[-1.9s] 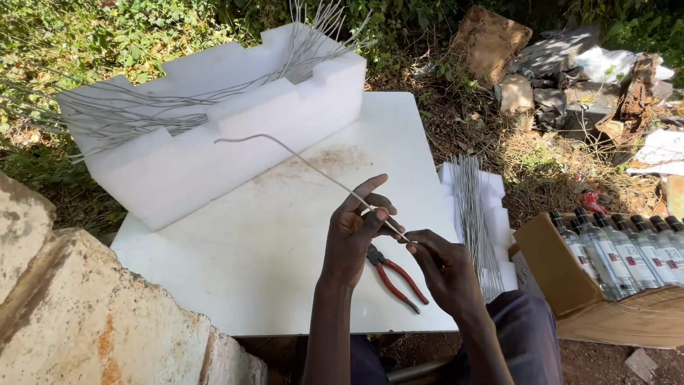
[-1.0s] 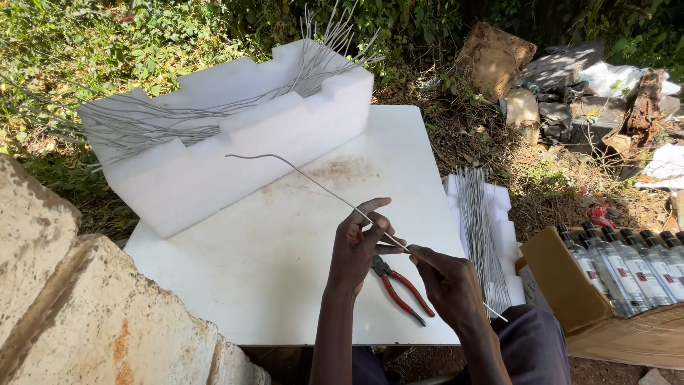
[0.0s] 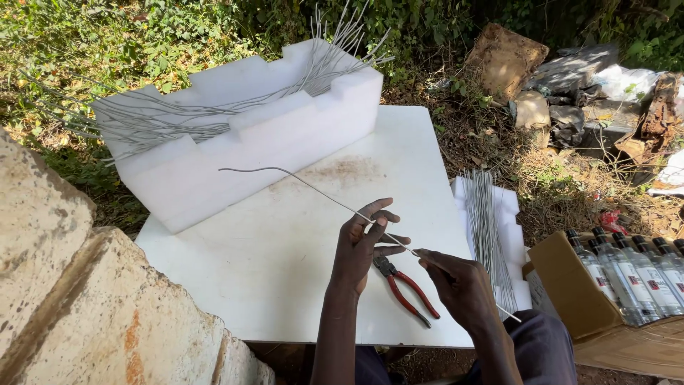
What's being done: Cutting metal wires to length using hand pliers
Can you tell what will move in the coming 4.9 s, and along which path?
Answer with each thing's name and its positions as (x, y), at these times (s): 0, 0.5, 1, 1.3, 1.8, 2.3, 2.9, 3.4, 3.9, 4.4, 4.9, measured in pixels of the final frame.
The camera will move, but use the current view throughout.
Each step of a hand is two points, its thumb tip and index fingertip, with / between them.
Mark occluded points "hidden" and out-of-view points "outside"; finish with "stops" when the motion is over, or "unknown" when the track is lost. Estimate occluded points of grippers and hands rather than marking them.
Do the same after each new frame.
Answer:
long grey metal wire: (379, 230) (434, 236) (503, 275) (501, 281) (505, 301) (510, 298) (500, 292) (501, 291) (488, 296) (485, 298) (444, 275)
left hand: (387, 218)/(393, 201) (314, 207)/(322, 198) (394, 212)/(436, 214) (393, 212)/(435, 229) (388, 209)/(425, 240) (395, 214)/(401, 200) (402, 216)/(405, 208) (395, 215)/(413, 221) (409, 217)/(435, 234) (397, 211)/(422, 236) (336, 207)/(360, 213)
right hand: (425, 266)/(419, 252) (488, 258)/(479, 253) (465, 242)/(459, 237) (455, 252)/(446, 237) (445, 262)/(429, 257) (452, 259)/(445, 252) (449, 258)/(441, 257) (442, 258)/(438, 258) (446, 252)/(437, 266) (434, 258)/(421, 262) (436, 278)/(430, 268)

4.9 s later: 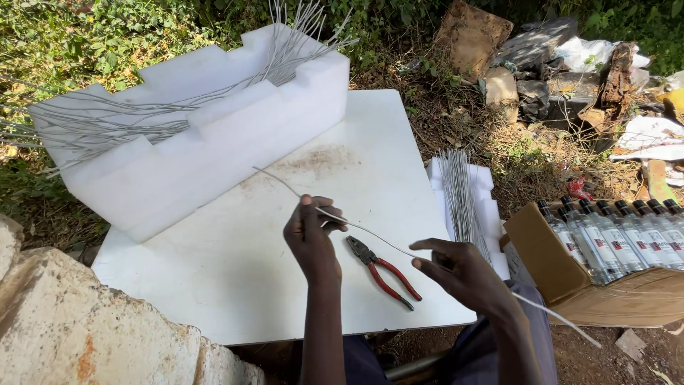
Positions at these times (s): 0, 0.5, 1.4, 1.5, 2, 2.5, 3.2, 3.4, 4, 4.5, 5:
long grey metal wire: (421, 259) (420, 246) (422, 254) (425, 255) (399, 228) (411, 244) (418, 241) (424, 244) (434, 247) (440, 252) (456, 260)
left hand: (306, 200)/(332, 205) (342, 195)/(357, 204) (343, 197)/(361, 208) (346, 198)/(364, 207) (297, 201)/(317, 203) (291, 206)/(309, 202) (375, 207)/(371, 193) (378, 207)/(374, 198) (390, 211)/(392, 197) (387, 209)/(391, 189) (305, 203)/(307, 181)
right hand: (413, 263)/(407, 253) (409, 242)/(428, 268) (404, 245)/(426, 277) (406, 243)/(423, 275) (434, 246)/(424, 240) (424, 255)/(412, 244) (422, 245)/(410, 239) (424, 244)/(412, 237) (425, 244)/(413, 234) (420, 245)/(415, 232) (441, 255)/(433, 246)

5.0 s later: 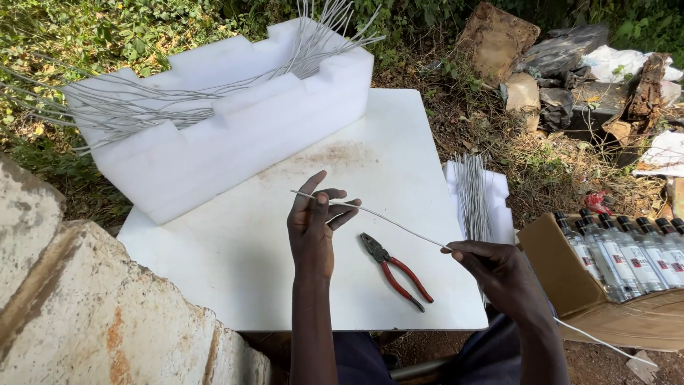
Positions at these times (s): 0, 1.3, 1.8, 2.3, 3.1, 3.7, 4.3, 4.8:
long grey metal wire: (470, 262) (463, 253) (450, 245) (449, 239) (441, 238) (397, 231) (299, 232) (278, 242)
red-handled pliers: (394, 269) (394, 269) (394, 269) (394, 269) (394, 269) (394, 269) (394, 269) (378, 245)
left hand: (323, 195)/(325, 174) (283, 199)/(306, 198) (283, 198)/(309, 195) (285, 197)/(315, 202) (286, 197)/(315, 207) (261, 206)/(272, 193) (363, 227)/(364, 211) (352, 225)/(354, 224)
right hand: (454, 256)/(446, 247) (458, 258)/(455, 255) (465, 252)/(457, 252) (467, 247)/(467, 261) (464, 245)/(463, 258) (468, 258)/(464, 250) (386, 225)/(382, 227) (382, 276)/(386, 253)

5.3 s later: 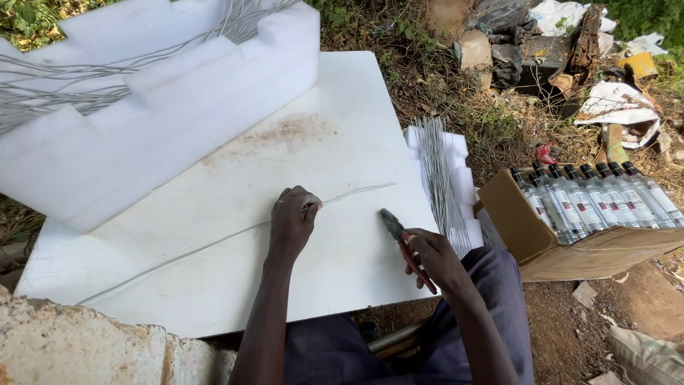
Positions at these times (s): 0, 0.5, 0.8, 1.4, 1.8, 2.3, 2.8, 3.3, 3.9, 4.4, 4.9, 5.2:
long grey metal wire: (239, 233) (236, 232) (233, 231) (221, 236) (233, 239) (238, 232) (234, 229) (240, 225) (232, 235) (231, 235) (246, 228) (248, 223)
red-handled pliers: (404, 245) (406, 194) (403, 198) (402, 185) (406, 194) (413, 205) (398, 192) (384, 203) (411, 198) (407, 193) (390, 208) (383, 215)
left hand: (320, 203)/(321, 206) (318, 205)/(318, 211) (318, 204)/(318, 210) (315, 198)/(315, 203) (314, 199)/(315, 198) (327, 209)/(328, 212) (330, 207)/(327, 213) (331, 204)/(325, 212) (329, 199)/(328, 203) (327, 201)/(327, 203) (336, 202)/(334, 203) (339, 201)/(337, 203)
right hand: (410, 239)/(399, 231) (402, 202)/(405, 178) (403, 204)/(401, 183) (411, 206)/(405, 171) (410, 213)/(406, 180) (416, 223)/(414, 187) (404, 212)/(397, 176) (389, 220)/(381, 191) (412, 218)/(413, 185) (413, 211)/(410, 181) (396, 225)/(391, 194) (390, 233)/(382, 204)

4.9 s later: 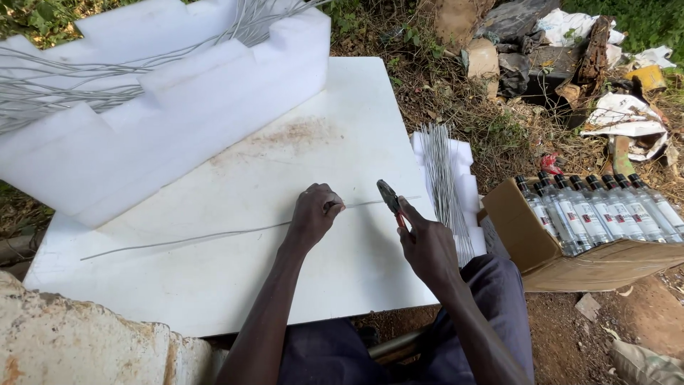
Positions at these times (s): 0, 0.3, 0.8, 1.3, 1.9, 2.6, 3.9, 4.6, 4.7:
long grey metal wire: (252, 230) (254, 225) (269, 225) (273, 225) (282, 222) (283, 222) (282, 227) (292, 233) (293, 231)
left hand: (343, 207)/(341, 208) (345, 206)/(344, 208) (350, 201)/(349, 200) (349, 200)/(349, 204) (338, 208)/(338, 206) (335, 208)/(335, 210) (263, 230)/(266, 233) (270, 236)/(272, 237) (270, 236)/(274, 238)

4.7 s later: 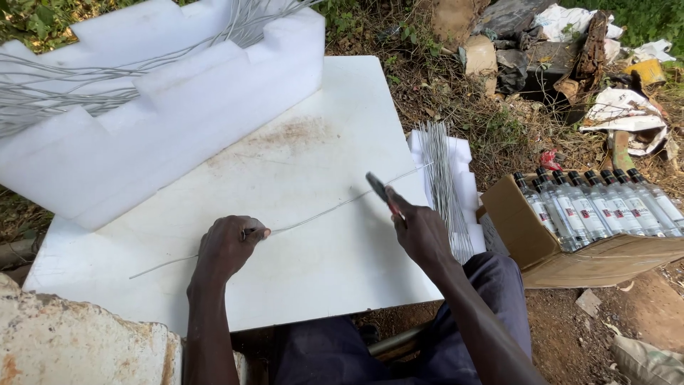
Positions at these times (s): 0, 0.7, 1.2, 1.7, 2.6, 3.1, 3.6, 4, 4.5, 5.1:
long grey metal wire: (286, 227) (279, 222) (285, 219) (304, 227) (311, 225) (313, 224) (316, 222) (370, 215) (375, 211) (377, 211)
red-handled pliers: (391, 206) (404, 230) (463, 229) (453, 223) (422, 213) (424, 222) (423, 217) (412, 215) (412, 209) (410, 232)
left hand: (264, 232)/(268, 234) (264, 229)/(260, 234) (262, 224)/(260, 238) (289, 229)/(277, 247) (291, 230)/(284, 241) (294, 229)/(284, 245) (299, 226)/(279, 248) (361, 215)/(341, 232) (365, 211)/(346, 227) (363, 210)/(345, 226)
right hand: (396, 220)/(388, 194) (408, 248)/(406, 216) (457, 240)/(470, 214) (446, 237)/(458, 209) (426, 233)/(426, 200) (428, 238)/(423, 211) (427, 235)/(426, 203) (417, 236)/(418, 199) (417, 234)/(417, 198) (415, 252)/(414, 220)

